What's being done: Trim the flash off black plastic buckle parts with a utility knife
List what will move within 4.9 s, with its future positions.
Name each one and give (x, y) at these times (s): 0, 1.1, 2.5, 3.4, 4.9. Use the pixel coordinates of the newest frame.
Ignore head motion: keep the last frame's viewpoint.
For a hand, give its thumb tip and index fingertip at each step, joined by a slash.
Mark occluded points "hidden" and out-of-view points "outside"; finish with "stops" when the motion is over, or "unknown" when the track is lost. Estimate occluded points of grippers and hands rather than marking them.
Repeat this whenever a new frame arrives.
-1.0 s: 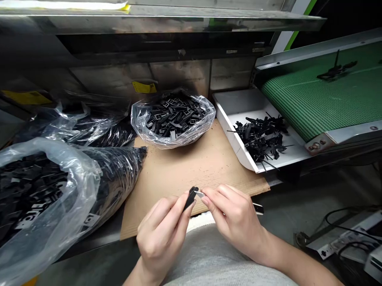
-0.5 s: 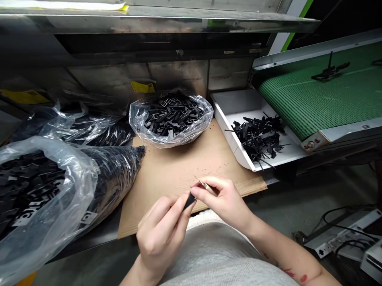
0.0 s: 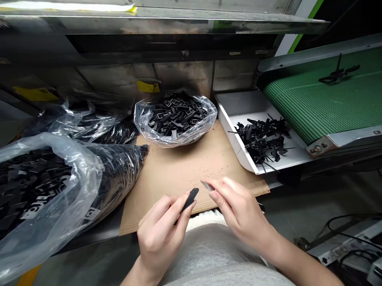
utility knife: (230, 197) (222, 190) (226, 202) (223, 200) (214, 200)
left hand: (188, 205)/(192, 195) (191, 205)/(198, 197) (189, 196)/(196, 190) (190, 204)/(198, 199) (186, 194)/(191, 213)
right hand: (209, 195)/(201, 183) (206, 190)/(201, 185) (207, 200)/(199, 200) (207, 192)/(203, 195) (207, 191)/(205, 207)

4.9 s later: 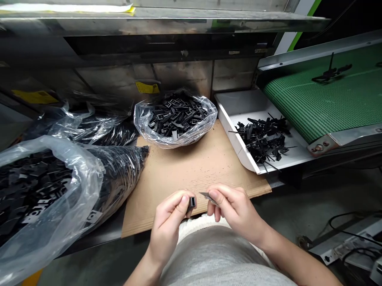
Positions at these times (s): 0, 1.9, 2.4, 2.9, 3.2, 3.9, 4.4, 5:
utility knife: (216, 202) hidden hidden hidden (209, 183) hidden hidden (216, 189)
black plastic sprue: (331, 74) (331, 74) (333, 71) (211, 168) (190, 183) (298, 188) hidden hidden
black plastic buckle body: hidden hidden hidden (215, 182) (184, 193) hidden hidden (191, 179)
black plastic buckle body: hidden hidden hidden (200, 175) (182, 182) hidden hidden hidden
right hand: (209, 193)/(207, 209) (365, 69)/(354, 72) (319, 44)/(321, 42) (216, 157)/(211, 160) (182, 186)/(183, 185) (318, 185)/(309, 184) unknown

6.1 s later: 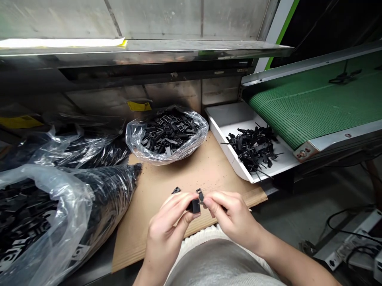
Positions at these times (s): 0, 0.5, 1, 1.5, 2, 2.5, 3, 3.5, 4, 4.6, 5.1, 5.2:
utility knife: (218, 206) (210, 195) (218, 202) (215, 209) (215, 210) (227, 211) (225, 224) (223, 218) (220, 224) (220, 214) (225, 229) (223, 230)
black plastic buckle body: (194, 206) (194, 203) (188, 199) (190, 208) (190, 209) (190, 212) (191, 218) (192, 212) (198, 213) (199, 217) hidden hidden
left hand: (195, 213)/(201, 200) (198, 208)/(200, 197) (191, 204)/(187, 188) (193, 211)/(194, 204) (194, 212)/(194, 202) (193, 219)/(193, 207) (191, 224)/(196, 215) (198, 221)/(195, 204) (202, 221)/(198, 205) (208, 226)/(206, 211) (117, 208)/(129, 200) (172, 196)/(172, 197)
right hand: (207, 200)/(209, 216) (194, 202)/(203, 204) (211, 203)/(202, 201) (209, 208)/(200, 205) (209, 210)/(200, 208) (209, 212)/(200, 212) (204, 221)/(207, 242) (212, 223)/(199, 222) (215, 222)/(206, 229) (209, 210)/(200, 205) (213, 210)/(202, 205) (209, 214)/(199, 206)

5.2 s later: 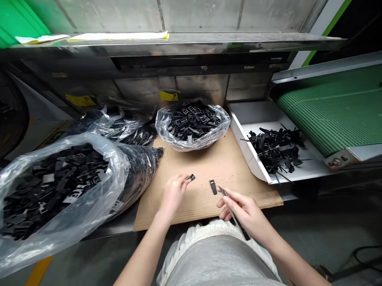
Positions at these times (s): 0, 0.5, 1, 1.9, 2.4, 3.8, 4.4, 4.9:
utility knife: (235, 214) (235, 200) (243, 194) (236, 209) (240, 190) (241, 201) (232, 221) (247, 204)
black plastic buckle body: (190, 178) (211, 190) (210, 195) (209, 183) (205, 186) (212, 193) (215, 194) (217, 197)
left hand: (190, 177)/(189, 178) (210, 196)/(212, 187) (209, 201)/(214, 189) (211, 189)/(211, 179) (204, 187)/(210, 182) (209, 197)/(222, 191) stops
right hand: (223, 197)/(214, 190) (232, 199)/(220, 190) (239, 192)/(227, 187) (223, 202)/(225, 222) (229, 176)/(222, 176) (225, 198)/(228, 215) (233, 221)/(231, 236) (233, 199)/(225, 205)

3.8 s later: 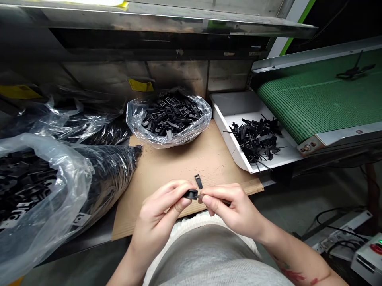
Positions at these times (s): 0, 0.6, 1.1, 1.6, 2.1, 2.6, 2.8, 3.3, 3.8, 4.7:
utility knife: (221, 200) (211, 224) (227, 202) (221, 202) (217, 211) (221, 215) (225, 216) (221, 204) (216, 192) (228, 199)
black plastic buckle body: (191, 195) (195, 196) (198, 200) (196, 209) (181, 201) hidden hidden hidden hidden hidden
long black plastic buckle tab: (198, 181) (198, 181) (198, 181) (198, 181) (198, 181) (198, 181) (198, 178) (186, 193) (195, 194) (191, 189)
left hand: (187, 199)/(199, 193) (188, 200)/(201, 194) (186, 203)/(201, 196) (188, 207)/(203, 201) (182, 207)/(190, 195) unknown
right hand: (204, 199)/(207, 217) (211, 224)/(210, 240) (212, 199)/(204, 206) (208, 205)/(206, 216) (206, 195)/(199, 196) (205, 196)/(200, 198) (210, 196)/(204, 196) (206, 200)/(197, 194) (209, 189)/(200, 193) (205, 193)/(198, 188)

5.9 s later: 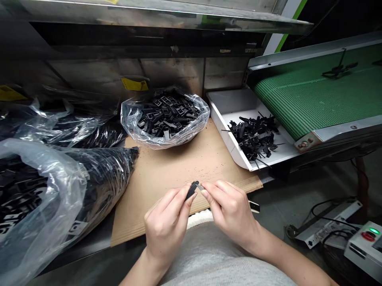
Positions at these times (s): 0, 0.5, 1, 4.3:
utility knife: (228, 199) (224, 184) (219, 205) (216, 193)
long black plastic buckle tab: (192, 190) (194, 200) (192, 198) hidden
black plastic sprue with buckle parts: (340, 71) (340, 71) (340, 71) (189, 176)
left hand: (189, 201)/(195, 190) (192, 204)/(198, 194) (190, 197)/(198, 191) (179, 206)/(184, 204)
right hand: (210, 188)/(202, 188) (207, 184)/(203, 184) (202, 184)/(197, 193) (196, 174)/(195, 174)

